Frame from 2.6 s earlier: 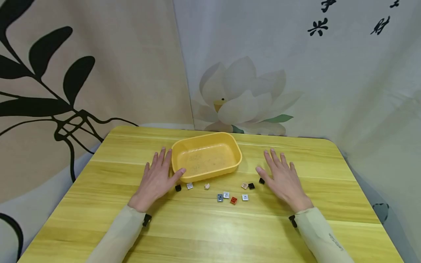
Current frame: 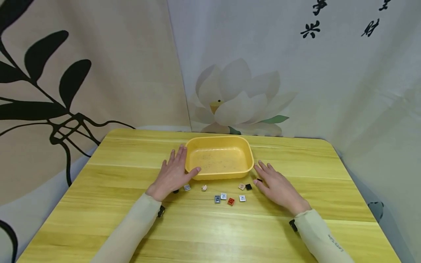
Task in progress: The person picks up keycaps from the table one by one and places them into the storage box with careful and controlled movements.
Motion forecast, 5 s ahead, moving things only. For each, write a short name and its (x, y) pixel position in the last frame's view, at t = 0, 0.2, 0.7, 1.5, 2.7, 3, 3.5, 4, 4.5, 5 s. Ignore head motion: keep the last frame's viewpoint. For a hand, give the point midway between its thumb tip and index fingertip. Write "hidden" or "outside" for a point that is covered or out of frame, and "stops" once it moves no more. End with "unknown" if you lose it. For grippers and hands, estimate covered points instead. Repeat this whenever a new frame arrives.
black keycap: (259, 180) (259, 180) (261, 186) (261, 173) (236, 156) (232, 155) (230, 155) (228, 156) (228, 162) (228, 162)
right hand: (251, 172) (250, 179) (254, 187) (253, 174) (228, 157) (226, 157) (222, 156) (221, 157) (224, 156) (235, 162)

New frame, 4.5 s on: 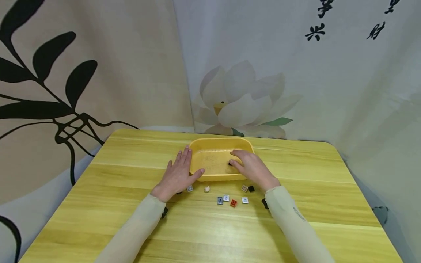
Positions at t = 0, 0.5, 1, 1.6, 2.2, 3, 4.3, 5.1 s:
white keycap: (245, 200) (245, 200) (245, 200) (245, 200) hidden hidden (250, 163) (240, 156)
right hand: (226, 157) (238, 163) (242, 179) (238, 197) (238, 206) (242, 203) (243, 165) (233, 156)

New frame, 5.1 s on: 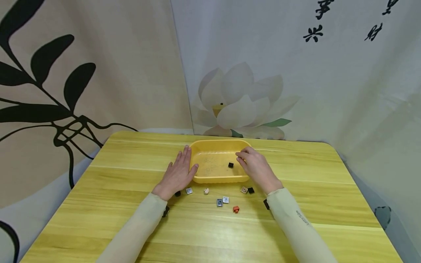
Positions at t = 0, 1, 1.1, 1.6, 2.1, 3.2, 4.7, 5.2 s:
white keycap: (239, 157) (236, 166) stops
black keycap: (251, 191) (251, 191) (251, 191) (251, 191) (251, 191) hidden (255, 187) (252, 177)
right hand: (232, 157) (229, 159) (229, 158) (239, 162) (246, 179) (244, 195) (249, 188) (246, 179)

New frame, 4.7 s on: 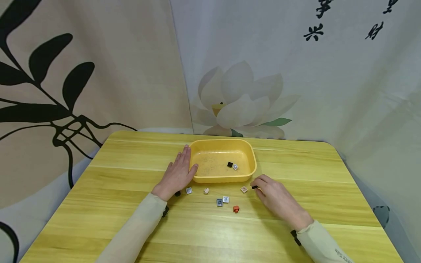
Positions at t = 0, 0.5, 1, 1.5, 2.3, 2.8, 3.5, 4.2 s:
black keycap: (255, 187) (252, 177) (248, 173) (242, 168) (228, 162) (227, 161) (224, 164) (224, 164)
right hand: (249, 188) (246, 178) (243, 173) (235, 168) (222, 164) (221, 162) (227, 157) (235, 169)

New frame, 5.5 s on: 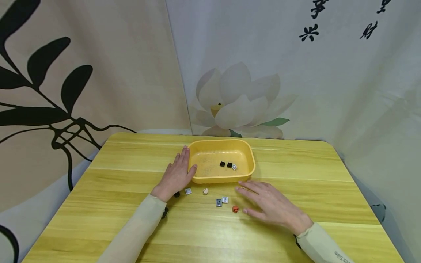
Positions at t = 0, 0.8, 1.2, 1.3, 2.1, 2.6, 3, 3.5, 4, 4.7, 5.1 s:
pale pink keycap: hidden hidden hidden hidden hidden (251, 192) (251, 184) (248, 177) (243, 169) (232, 162) (230, 162)
right hand: (235, 199) (235, 201) (240, 200) (241, 200) (246, 200) (245, 193) (244, 185) (241, 179) (235, 171) (223, 164) (223, 165)

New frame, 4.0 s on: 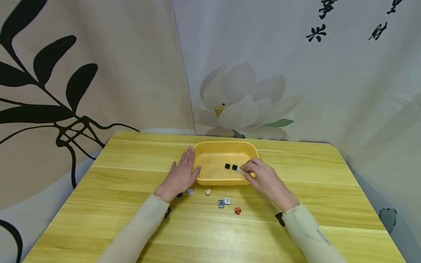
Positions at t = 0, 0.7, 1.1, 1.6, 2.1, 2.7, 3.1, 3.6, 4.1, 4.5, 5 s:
pale pink keycap: (246, 170) (235, 163) (233, 163) (232, 164) (232, 170) stops
right hand: (238, 172) (227, 165) (226, 166) (225, 166) (229, 163) (228, 175) (229, 188) (227, 205) (226, 220) (229, 223) (235, 217)

